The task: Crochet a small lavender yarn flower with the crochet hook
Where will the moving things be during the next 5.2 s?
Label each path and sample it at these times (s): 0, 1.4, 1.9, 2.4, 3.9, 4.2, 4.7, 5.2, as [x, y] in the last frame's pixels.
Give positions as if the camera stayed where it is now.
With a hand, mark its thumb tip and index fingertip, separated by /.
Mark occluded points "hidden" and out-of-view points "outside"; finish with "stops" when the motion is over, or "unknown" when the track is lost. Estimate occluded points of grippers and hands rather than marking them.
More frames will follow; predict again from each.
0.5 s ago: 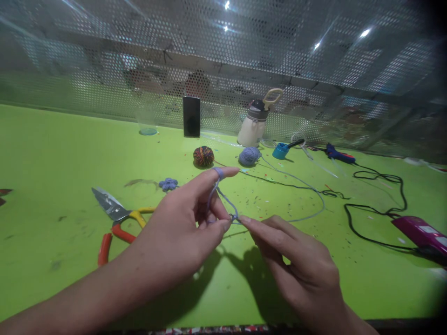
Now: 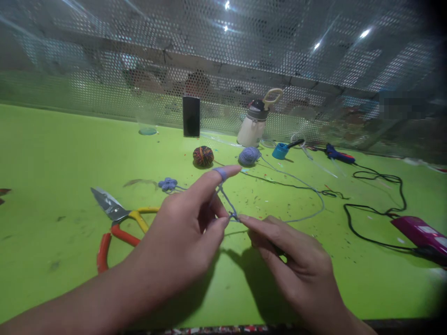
crochet hook: [240, 220] [251, 230] [253, 222] [251, 223] [246, 221] [246, 224] [251, 218] [264, 227]
unfinished lavender crochet piece: [233, 217] [235, 218] [239, 217] [237, 216] [236, 218] [236, 220] [248, 220] [247, 226]
left hand: [223, 216]/[240, 170] [237, 210]/[231, 180] [239, 221]/[245, 207] [235, 219]/[243, 214] [239, 226]/[253, 199] [237, 227]/[251, 195] [253, 225]/[255, 189] [254, 237]/[262, 204]
right hand: [258, 241]/[238, 222] [254, 242]/[240, 225] [254, 231]/[244, 208] [253, 232]/[240, 211] [242, 228]/[234, 214] [242, 231]/[235, 218] [253, 231]/[250, 213] [262, 237]/[254, 218]

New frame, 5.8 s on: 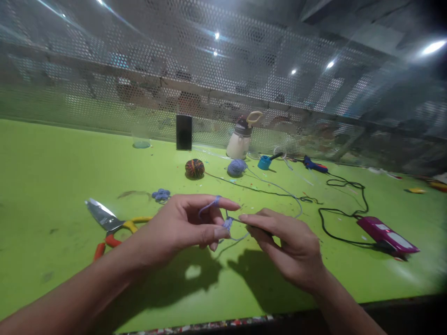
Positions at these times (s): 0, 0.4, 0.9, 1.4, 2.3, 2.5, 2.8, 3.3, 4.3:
crochet hook: [244, 222] [243, 224] [241, 223] [237, 215] [232, 214] [231, 217] [236, 224] [233, 214] [228, 225]
unfinished lavender crochet piece: [228, 223] [225, 221] [229, 220] [226, 215] [221, 215] [221, 219] [222, 216] [224, 213] [218, 224]
left hand: [233, 233]/[238, 211] [229, 227]/[231, 215] [231, 229]/[219, 223] [230, 224]/[226, 187] [229, 224]/[217, 184] [222, 226]/[219, 178] [215, 223]/[235, 189] [224, 224]/[223, 186] [218, 227]/[229, 199]
right hand: [253, 232]/[237, 222] [255, 231]/[239, 225] [243, 230]/[235, 223] [235, 219]/[227, 202] [231, 219]/[220, 206] [228, 224]/[219, 214] [227, 215]/[220, 203] [234, 219]/[227, 206] [244, 233]/[221, 226]

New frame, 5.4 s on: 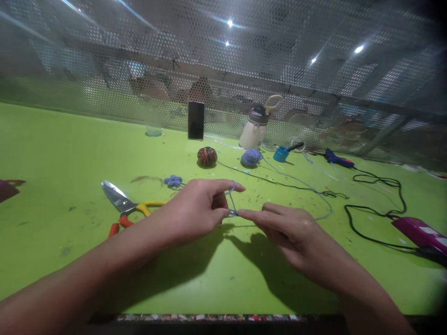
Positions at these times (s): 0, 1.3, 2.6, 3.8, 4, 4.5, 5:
crochet hook: [240, 214] [255, 209] [256, 205] [250, 209] stops
unfinished lavender crochet piece: [233, 213] [242, 200] [242, 198] [237, 201] [237, 201] [240, 205] [241, 204]
left hand: [230, 210]/[243, 193] [248, 200]/[244, 175] [240, 202]/[236, 182] [232, 209]/[244, 192] [229, 197]/[243, 189] [243, 208]/[241, 179] [243, 205]/[239, 169]
right hand: [266, 225]/[235, 216] [256, 216]/[243, 202] [259, 213]/[247, 198] [249, 213]/[237, 198] stops

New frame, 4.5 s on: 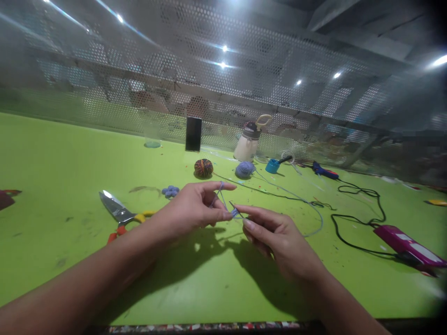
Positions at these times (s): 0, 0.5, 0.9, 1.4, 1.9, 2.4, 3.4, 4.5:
crochet hook: [242, 218] [244, 217] [243, 217] [245, 215] [241, 213] [251, 214] [251, 213] [247, 215]
left hand: [237, 216]/[235, 190] [237, 214]/[234, 180] [238, 206]/[230, 178] [240, 215]/[237, 184] [233, 211]/[242, 188] [243, 214]/[242, 184] [237, 209]/[241, 185] [238, 217]/[246, 192]
right hand: [241, 222]/[230, 209] [242, 221]/[233, 208] [243, 221]/[233, 209] [244, 220]/[235, 208] [239, 214]/[235, 208] [251, 220]/[244, 200] [263, 223]/[249, 215] [248, 221]/[240, 206]

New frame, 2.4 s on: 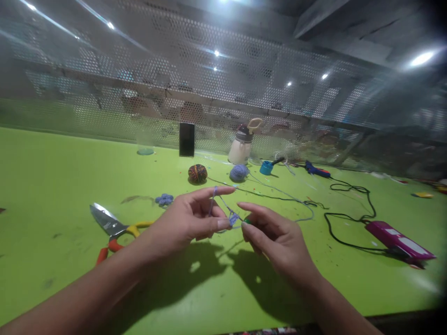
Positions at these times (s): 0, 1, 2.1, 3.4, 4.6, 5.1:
crochet hook: [244, 221] [243, 220] [240, 221] [242, 216] [243, 230] [243, 231]
left hand: [235, 221]/[234, 190] [227, 217]/[232, 192] [230, 225]/[238, 199] [233, 213]/[217, 185] [226, 217]/[229, 199] [223, 214]/[227, 206]
right hand: [243, 226]/[236, 207] [255, 229]/[240, 222] [241, 228]/[232, 213] [242, 223]/[236, 206] [249, 237]/[230, 225] [251, 238]/[228, 224]

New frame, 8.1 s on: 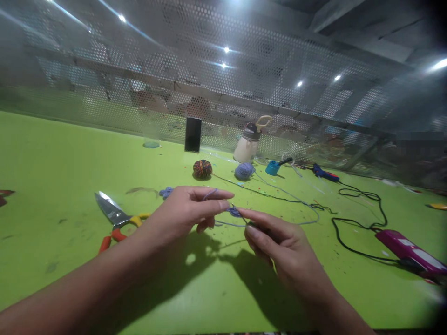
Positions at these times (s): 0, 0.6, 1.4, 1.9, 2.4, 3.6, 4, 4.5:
left hand: [231, 204]/[234, 198] [236, 215]/[238, 205] [234, 219]/[221, 206] [238, 215]/[236, 200] [236, 216]/[238, 200] [237, 217]/[228, 182] [237, 224]/[231, 184] [235, 214]/[236, 177]

